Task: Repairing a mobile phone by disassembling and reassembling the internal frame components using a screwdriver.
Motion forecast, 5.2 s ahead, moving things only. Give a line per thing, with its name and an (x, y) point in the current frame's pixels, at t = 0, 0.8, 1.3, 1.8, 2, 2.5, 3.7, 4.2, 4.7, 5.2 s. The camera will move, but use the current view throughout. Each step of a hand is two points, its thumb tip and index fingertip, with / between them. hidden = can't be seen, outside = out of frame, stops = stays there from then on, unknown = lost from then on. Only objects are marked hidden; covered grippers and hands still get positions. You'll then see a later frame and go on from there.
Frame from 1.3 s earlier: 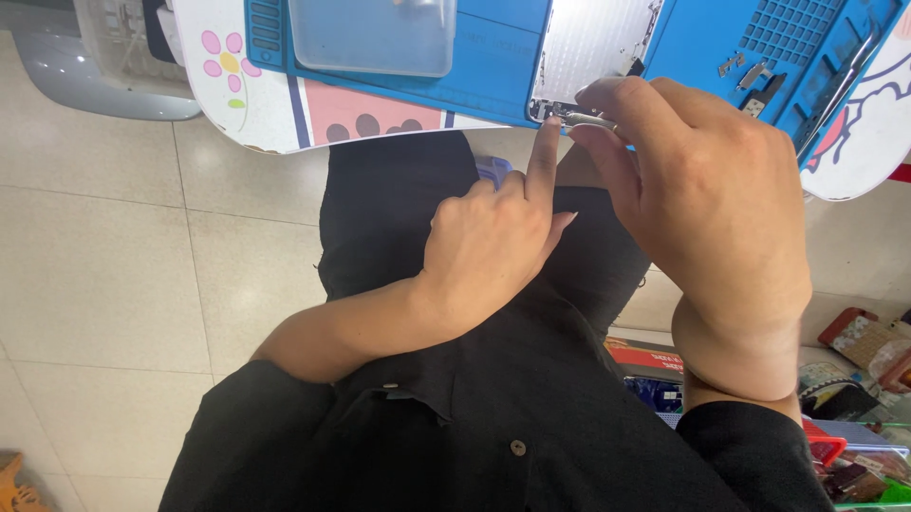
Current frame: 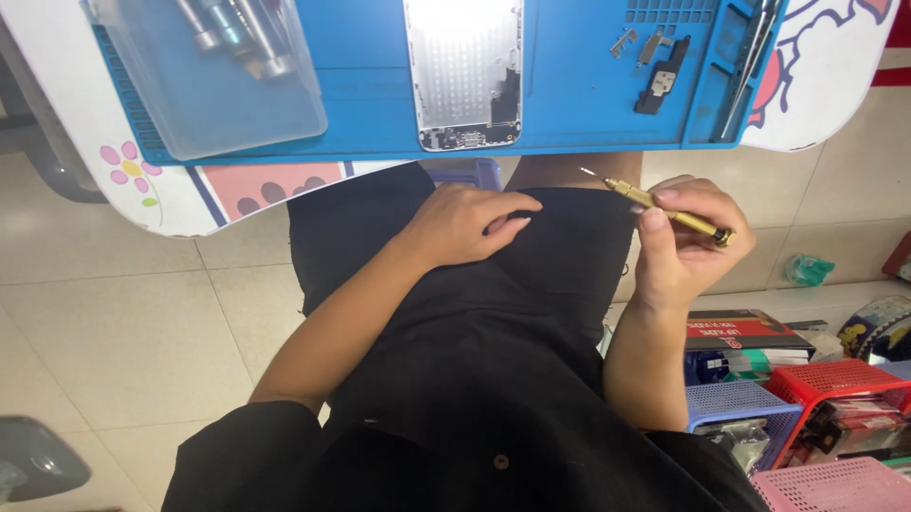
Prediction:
gold precision screwdriver: (663, 210) (561, 185) (499, 147) (505, 142) (510, 140) (547, 145) (662, 112) (681, 160) (656, 148) (628, 216)
left hand: (523, 227)/(535, 211) (513, 197)/(517, 173) (515, 190)/(510, 177) (511, 189)/(507, 177) (512, 184)/(516, 164) (515, 193)/(517, 167) (511, 197)/(514, 167) (510, 196)/(508, 168) (510, 194)/(512, 164) (517, 202)/(527, 177)
right hand: (649, 210)/(663, 201) (519, 203)/(532, 199) (457, 161)/(485, 175) (458, 162)/(474, 162) (451, 164)/(479, 154) (494, 166)/(517, 159) (612, 118)/(608, 116) (690, 183)/(646, 137) (649, 157)/(623, 130) (658, 224)/(614, 201)

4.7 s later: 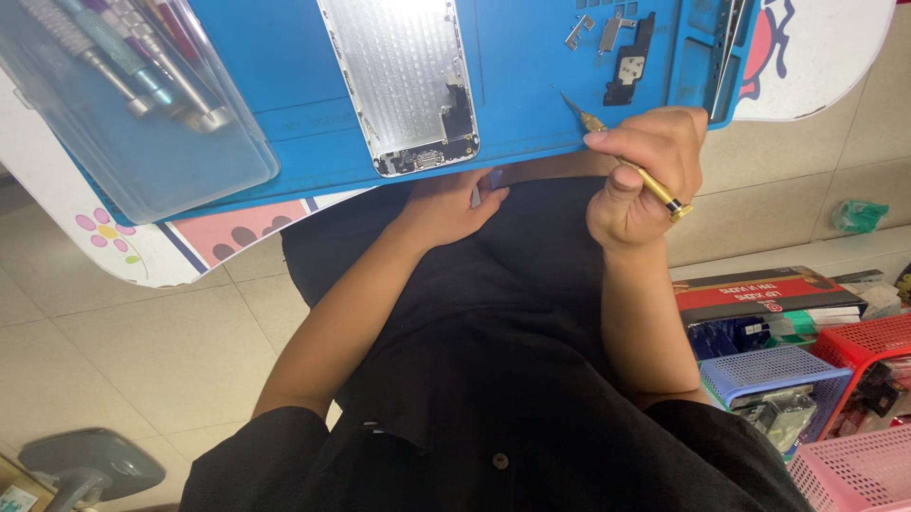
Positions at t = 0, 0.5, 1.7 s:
gold precision screwdriver: (629, 158) (612, 225) (567, 186)
left hand: (502, 195)/(501, 163) (506, 208)/(513, 180) (500, 214)/(494, 205)
right hand: (617, 174)/(597, 136) (642, 235)/(598, 208) (558, 183)/(549, 183)

